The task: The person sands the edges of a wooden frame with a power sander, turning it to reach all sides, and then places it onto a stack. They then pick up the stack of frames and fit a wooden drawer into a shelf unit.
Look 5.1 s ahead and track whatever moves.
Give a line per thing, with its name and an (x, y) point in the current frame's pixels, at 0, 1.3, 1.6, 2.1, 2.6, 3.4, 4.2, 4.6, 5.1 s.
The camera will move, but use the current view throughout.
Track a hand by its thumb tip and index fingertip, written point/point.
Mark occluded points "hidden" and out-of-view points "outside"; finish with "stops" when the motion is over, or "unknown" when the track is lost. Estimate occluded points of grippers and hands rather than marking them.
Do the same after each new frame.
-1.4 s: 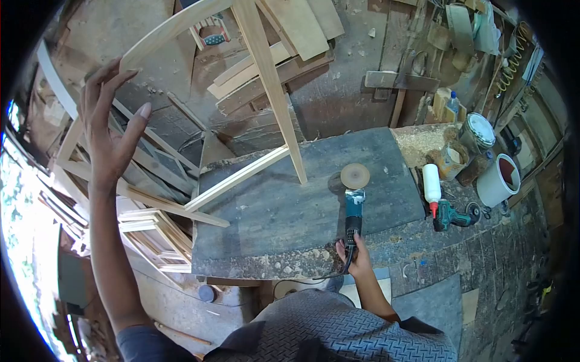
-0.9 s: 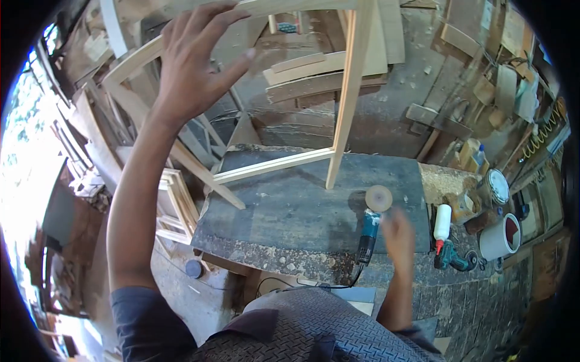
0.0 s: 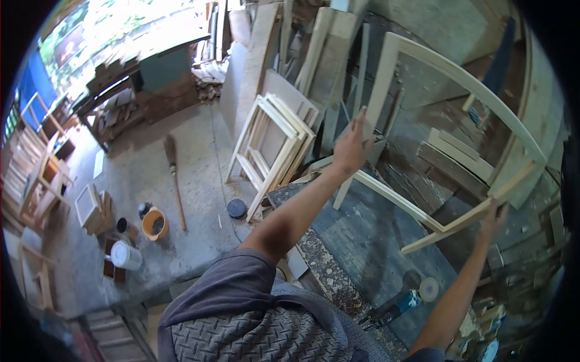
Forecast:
light wooden frame: (440, 145) (233, 128) (246, 128) (253, 125) (242, 127) (203, 135) (197, 138) hidden hidden
stack of wooden frames: (272, 149) (272, 149) (272, 149) (272, 149) (275, 143) (240, 152) (229, 151) (237, 151) (241, 160)
left hand: (372, 137)/(359, 105) (224, 110)/(234, 117) (254, 112)/(266, 118) (266, 108)/(281, 112) (258, 110)/(273, 112) (211, 124)/(218, 127) (194, 126)/(207, 124) (210, 136)/(218, 142) (229, 204)/(241, 207)
right hand: (490, 196)/(501, 193) (258, 129)/(259, 131) (267, 136)/(274, 136) (291, 179)/(295, 181) (290, 121)/(302, 122) (229, 129)/(235, 130) (205, 121)/(211, 121) (195, 128)/(214, 104) (196, 138)/(207, 112)

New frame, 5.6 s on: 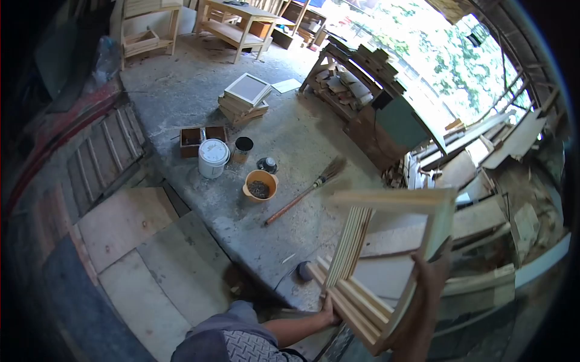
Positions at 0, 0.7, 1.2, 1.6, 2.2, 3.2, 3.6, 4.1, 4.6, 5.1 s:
stack of wooden frames: (385, 262) (275, 166) (86, 57) (81, 65) (91, 63) (127, 18) (129, 30) (130, 45) (128, 49) (132, 50)
left hand: (329, 288)/(350, 292) (140, 177)/(179, 174) (36, 117)/(51, 97) (34, 107)/(44, 97) (57, 60)/(61, 64) (96, 9)/(104, 13) (99, 15)/(101, 17) unknown
right hand: (414, 257)/(448, 234) (430, 338)/(454, 302) (60, 82)/(112, 19) outside/(132, 6) (124, 47)/(126, 51) (155, 9)/(155, 16) (162, 32)/(163, 38) (161, 23)/(162, 30) (166, 22)/(167, 29) (166, 26)/(165, 33)

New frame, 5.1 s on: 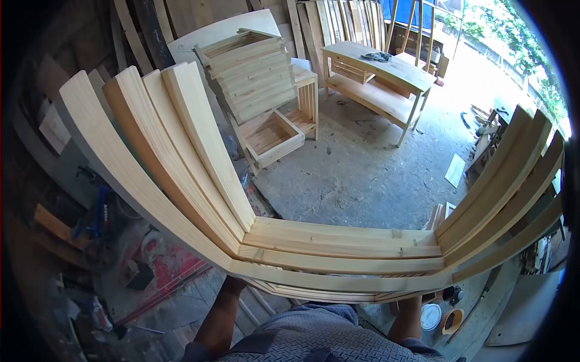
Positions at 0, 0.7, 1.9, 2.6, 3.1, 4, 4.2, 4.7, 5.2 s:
stack of wooden frames: (340, 258) (356, 234) (373, 201) (337, 153) (296, 129) (274, 133) stops
right hand: (427, 262)/(414, 254) (428, 285)/(408, 269) (415, 239)/(413, 236) (376, 156)/(375, 158) (323, 120)/(324, 122) (282, 104)/(280, 105) (281, 103)/(280, 104) (302, 119)/(297, 125) (301, 119)/(294, 124)

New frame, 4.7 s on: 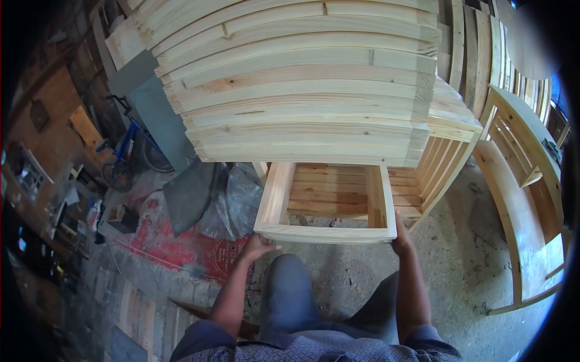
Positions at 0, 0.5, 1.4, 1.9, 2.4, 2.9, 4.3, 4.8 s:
stack of wooden frames: (326, 201) (323, 198) (332, 197) (347, 192) (348, 190) (355, 191) stops
left hand: (277, 245)/(269, 227) (273, 239)/(271, 224) (269, 221)/(265, 198) (329, 237)/(324, 223) (326, 235)/(321, 223) (325, 234)/(325, 219) (332, 234)/(330, 213) (333, 234)/(328, 217)
right hand: (401, 208)/(387, 208) (397, 209)/(380, 207) (399, 222)/(385, 222) (392, 226)/(385, 221) unknown

